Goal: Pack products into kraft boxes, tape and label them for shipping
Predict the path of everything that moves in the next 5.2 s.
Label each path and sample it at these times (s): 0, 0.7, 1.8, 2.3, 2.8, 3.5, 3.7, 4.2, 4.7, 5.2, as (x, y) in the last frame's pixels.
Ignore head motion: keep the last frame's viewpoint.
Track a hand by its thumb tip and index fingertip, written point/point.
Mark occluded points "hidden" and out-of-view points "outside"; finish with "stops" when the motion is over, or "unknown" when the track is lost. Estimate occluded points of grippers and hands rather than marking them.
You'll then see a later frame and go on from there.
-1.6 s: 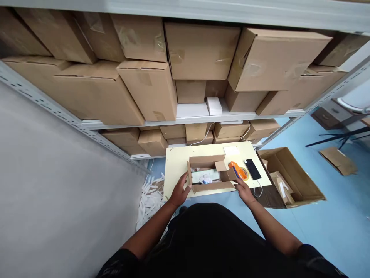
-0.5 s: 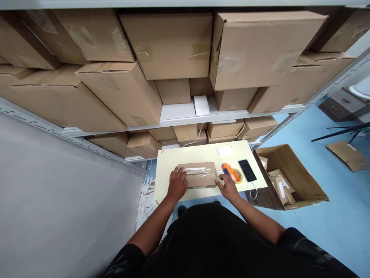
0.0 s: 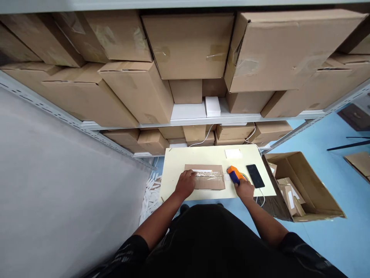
small kraft cardboard box: (205, 177) (199, 186) (205, 181) (205, 180) (205, 176) (206, 175) (205, 175) (205, 176) (206, 177) (207, 171)
orange and blue tape dispenser: (236, 176) (206, 176) (202, 174) (202, 174) (244, 173) (240, 191) (238, 190) (239, 175) stops
left hand: (192, 181)/(197, 174) (194, 168)/(196, 172) (184, 174)/(187, 176) (197, 184)/(191, 168) (196, 183)/(190, 166) (196, 182)/(190, 166) (196, 182)/(188, 165) (192, 185)/(184, 169) (191, 174)/(188, 172) (184, 174)/(184, 173)
right hand: (237, 184)/(238, 184) (208, 174)/(214, 180) (200, 173)/(209, 174) (198, 173)/(206, 173) (239, 171)/(248, 175) (234, 181)/(239, 188) (240, 184)/(243, 195) (237, 182)/(239, 178) (219, 172)/(219, 172) (234, 181)/(237, 178)

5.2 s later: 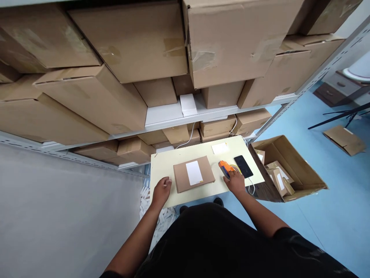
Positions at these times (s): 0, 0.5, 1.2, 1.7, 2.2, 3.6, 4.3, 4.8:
orange and blue tape dispenser: (228, 170) (233, 174) (228, 192) (220, 201) (222, 205) (206, 211) (218, 184) (219, 186)
left hand: (171, 179)/(171, 179) (215, 167)/(214, 165) (216, 165)/(216, 167) (213, 169)/(213, 164) (205, 169)/(210, 162) (197, 192)/(193, 173) (196, 189)/(196, 171) (186, 203)/(196, 183)
right hand: (224, 176)/(227, 172) (234, 180)/(234, 180) (231, 190)/(230, 199) (224, 192)/(218, 197) (223, 195)/(218, 200) (211, 201)/(202, 206) (220, 179)/(214, 184) (221, 179)/(215, 183)

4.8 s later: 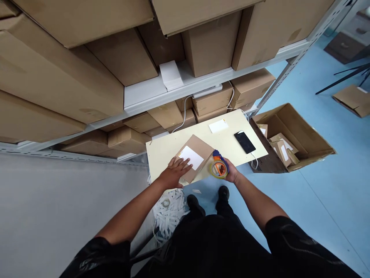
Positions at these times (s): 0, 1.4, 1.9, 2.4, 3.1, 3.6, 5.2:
orange and blue tape dispenser: (219, 165) (219, 183) (217, 159) (213, 188) (232, 181) (231, 151) (230, 152)
left hand: (186, 185)/(194, 165) (200, 165)/(191, 148) (199, 177)/(198, 156) (204, 172)/(198, 152) (203, 170)/(197, 151) (204, 170)/(193, 159) (171, 170)/(172, 169)
right hand: (221, 158)/(215, 163) (222, 172)/(215, 175) (219, 151)/(214, 156) (214, 179)/(211, 187) (229, 178)/(234, 183) (228, 159)/(229, 155) (215, 160)/(216, 158)

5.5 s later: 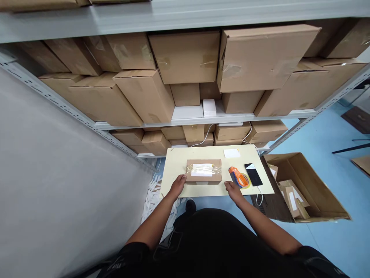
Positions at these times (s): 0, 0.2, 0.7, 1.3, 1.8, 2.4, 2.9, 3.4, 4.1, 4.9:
left hand: (185, 175)/(187, 177) (182, 173)/(183, 173) (191, 159)/(192, 157) (191, 166)/(193, 164) (186, 167)/(187, 165) (190, 163)/(192, 162) (215, 155)/(217, 154) (226, 155)/(229, 155) (226, 153)/(226, 154) (229, 147)/(229, 149)
right hand: (226, 182)/(224, 184) (224, 188)/(224, 189) (229, 200)/(229, 202) (236, 187)/(238, 181) (236, 183)/(237, 183) (233, 178)/(234, 175) (231, 172)/(232, 170) (247, 163)/(245, 162) (246, 163)/(244, 162) (245, 160)/(244, 160)

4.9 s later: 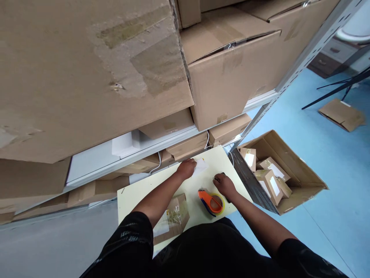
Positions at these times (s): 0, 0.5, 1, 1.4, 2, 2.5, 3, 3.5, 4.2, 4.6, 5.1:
white shipping label: (199, 165) (207, 159) (215, 168) (224, 179) (162, 220) (139, 237) (148, 236) (145, 245) (153, 269) (154, 270) (145, 258)
left hand: (192, 167)/(194, 168) (204, 161)/(202, 158) (203, 168)/(204, 160) (193, 165)/(200, 172) (126, 246)/(132, 241) outside outside/(110, 276) outside outside outside outside
right hand: (215, 179)/(214, 179) (211, 158)/(211, 158) unknown

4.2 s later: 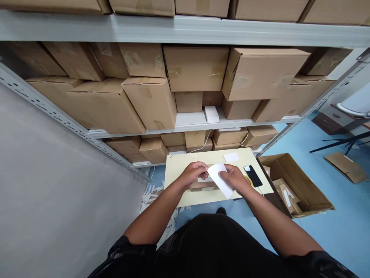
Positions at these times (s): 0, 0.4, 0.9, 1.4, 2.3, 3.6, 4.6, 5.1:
white shipping label: (221, 179) (221, 180) (213, 174) (209, 173) (207, 175) (212, 159) (209, 171) (208, 172)
left hand: (210, 168)/(208, 171) (209, 169)/(208, 172) (208, 169)/(207, 173) (208, 169)/(207, 174) (208, 170)/(207, 176) (135, 219)/(135, 219) (201, 168)/(200, 173) (200, 171)/(199, 178)
right hand: (220, 173)/(217, 173) (219, 174)/(216, 174) (213, 172)/(214, 167) (209, 174)/(209, 174) (209, 173)/(209, 177) (215, 161)/(216, 162) (220, 166)/(219, 171) (216, 165)/(218, 170)

